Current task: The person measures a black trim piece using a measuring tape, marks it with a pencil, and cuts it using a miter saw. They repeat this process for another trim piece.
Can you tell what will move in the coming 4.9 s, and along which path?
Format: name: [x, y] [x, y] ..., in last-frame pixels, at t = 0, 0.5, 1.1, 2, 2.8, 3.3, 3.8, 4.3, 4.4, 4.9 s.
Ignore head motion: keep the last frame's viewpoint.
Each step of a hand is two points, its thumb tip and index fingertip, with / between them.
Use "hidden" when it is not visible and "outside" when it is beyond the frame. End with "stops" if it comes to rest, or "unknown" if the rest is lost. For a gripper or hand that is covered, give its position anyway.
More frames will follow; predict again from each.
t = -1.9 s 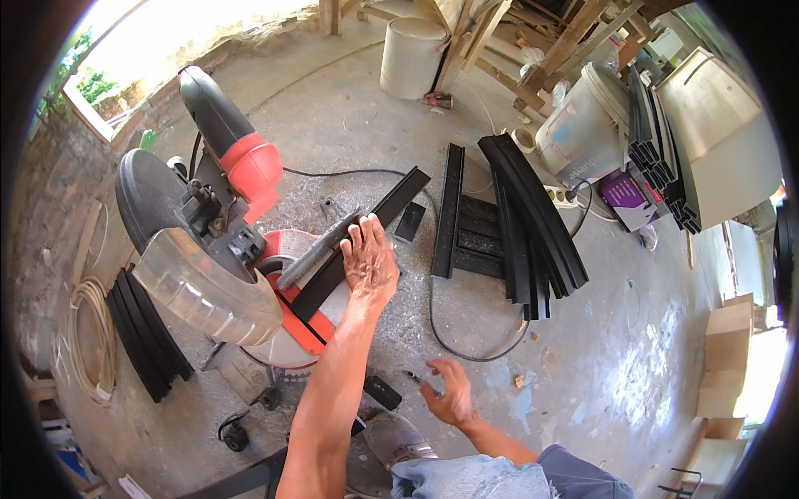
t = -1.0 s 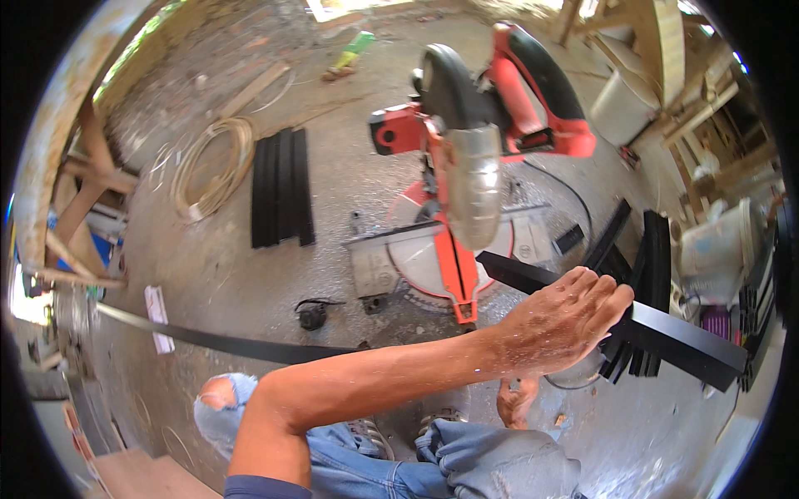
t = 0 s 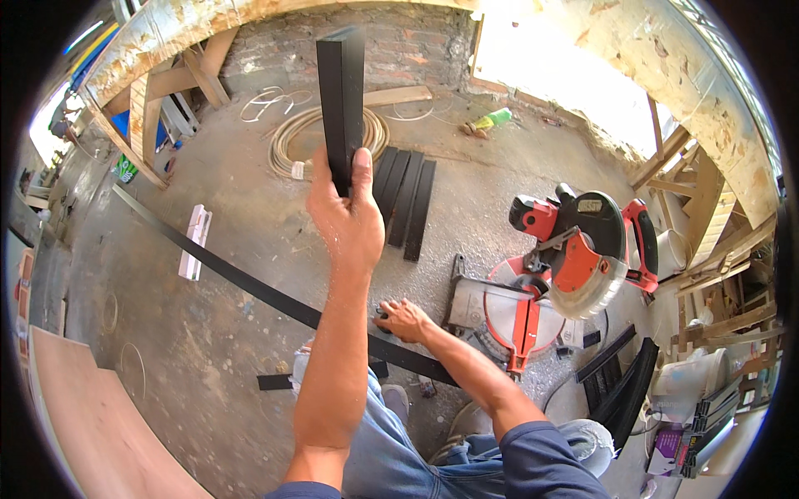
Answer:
black trim piece: [343, 125] [380, 184] [445, 238] [368, 207] [361, 219] [335, 222] stops
black and yellow tape measure: [383, 319] [452, 288] [494, 254] [493, 316] [511, 294] [513, 290] stops
left hand: [369, 151]/[358, 145] [404, 171]/[406, 180] [467, 231]/[457, 238] [309, 147]/[342, 149] [258, 157]/[323, 168] [226, 177]/[276, 175] [225, 175]/[275, 176] [223, 177]/[273, 177] stops
right hand: [403, 328]/[382, 318] [446, 300]/[455, 278] [466, 262]/[478, 241] [483, 315]/[475, 303] [489, 303]/[486, 279] [486, 300]/[492, 265] stops

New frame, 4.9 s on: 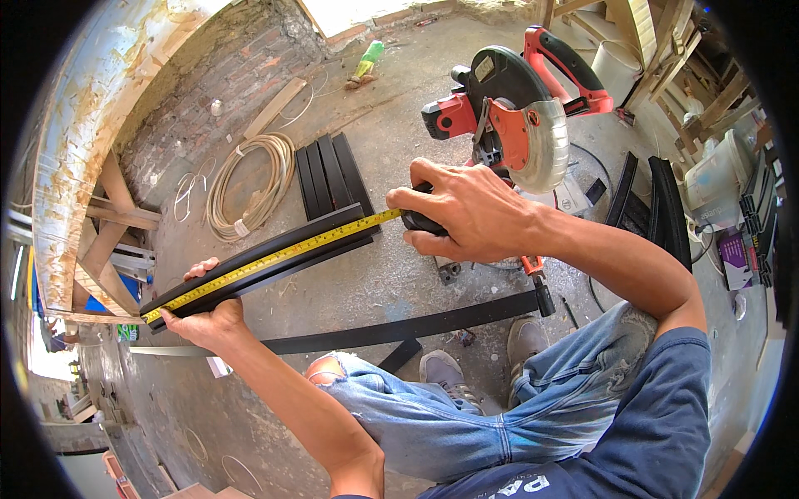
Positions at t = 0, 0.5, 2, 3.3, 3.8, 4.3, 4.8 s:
black trim piece: [257, 267] [259, 266] [257, 268] [257, 266] [288, 247] [403, 250] [414, 239]
black and yellow tape measure: [424, 216] [426, 217] [425, 220] [425, 221] [500, 186] [592, 298] [584, 292]
left hand: [160, 305]/[187, 277] [161, 306]/[188, 277] [162, 310]/[188, 278] [162, 309]/[188, 277] [187, 281]/[226, 248] [331, 249]/[348, 242] [356, 249]/[370, 242]
right hand: [418, 238]/[405, 202] [418, 236]/[402, 199] [417, 238]/[399, 201] [419, 241]/[402, 204] [493, 214]/[473, 167] [580, 303]/[590, 286] [530, 248]/[539, 235]

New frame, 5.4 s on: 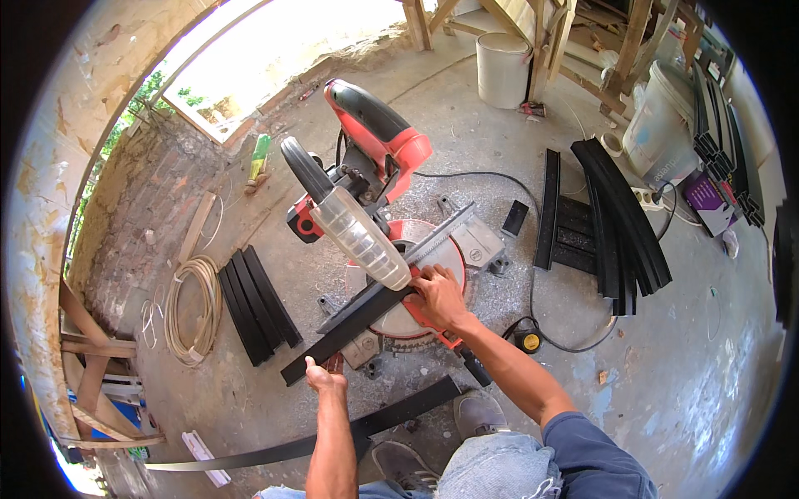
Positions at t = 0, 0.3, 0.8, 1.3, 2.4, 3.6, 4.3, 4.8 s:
red and black miter saw: [352, 193] [352, 193] [352, 193] [360, 197] [421, 246] [414, 247] stops
left hand: [302, 357]/[317, 349] [298, 363]/[310, 368] [389, 319]/[384, 302] [391, 315]/[388, 302] [401, 311]/[398, 298] stops
right hand: [410, 299]/[412, 285] [413, 298]/[412, 285] [429, 276]/[422, 267] [368, 124]/[370, 84] [506, 272]/[529, 226] [499, 252]/[515, 212] stops

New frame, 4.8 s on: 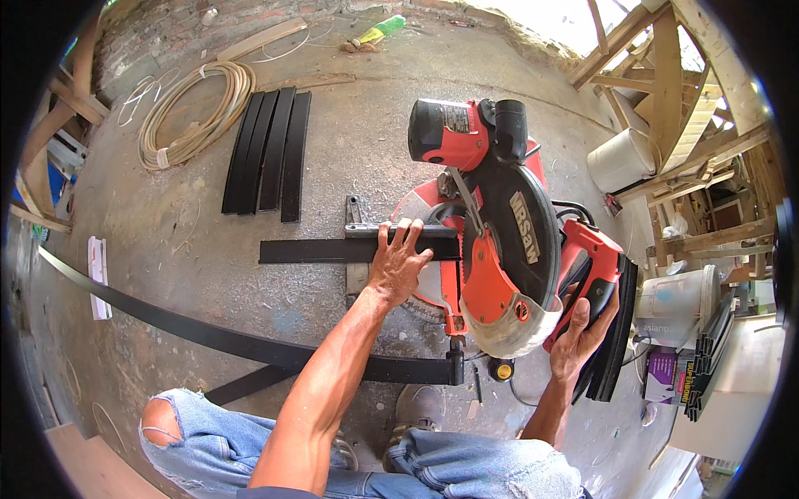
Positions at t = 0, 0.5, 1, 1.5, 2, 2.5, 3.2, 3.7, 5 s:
right hand: [587, 299]/[610, 277] [589, 274]/[590, 255] [633, 239]/[598, 245] [635, 241]/[597, 256] [634, 246]/[593, 260] [631, 246]/[592, 253] [631, 250]/[593, 253] [630, 251]/[590, 263] [627, 254]/[587, 265]

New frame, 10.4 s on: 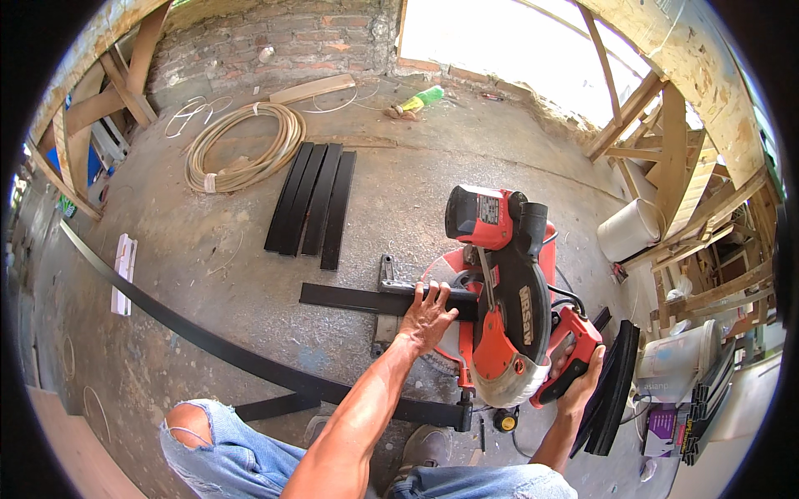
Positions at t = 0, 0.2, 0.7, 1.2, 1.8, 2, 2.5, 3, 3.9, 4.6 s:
black trim piece: [388, 303] [388, 303] [384, 302] [389, 304] [372, 295] [372, 297] [324, 264] [272, 259] [207, 242] [233, 252]
black and yellow tape measure: [506, 420] [506, 420] [506, 420] [506, 420] [506, 420] [503, 420] [524, 416] [480, 347] [446, 344] [414, 353]
red and black miter saw: [513, 303] [513, 305] [522, 281] [542, 243] [539, 233] stops
left hand: [442, 319]/[448, 313] [443, 319]/[448, 312] [433, 321]/[445, 309] [420, 324]/[436, 309] [316, 275]/[322, 286] [310, 252]/[315, 257] [346, 263]/[338, 217] [324, 264]/[331, 235] [183, 177]/[202, 178] [123, 192]/[213, 185]
right hand: [607, 348]/[571, 349] [599, 358]/[564, 356] [618, 305]/[582, 306] [624, 212]/[600, 211] [526, 392]/[533, 378] [490, 436]/[503, 416] [508, 420]/[528, 404] [450, 378]/[471, 309] [440, 348]/[442, 326] [410, 357]/[406, 335]

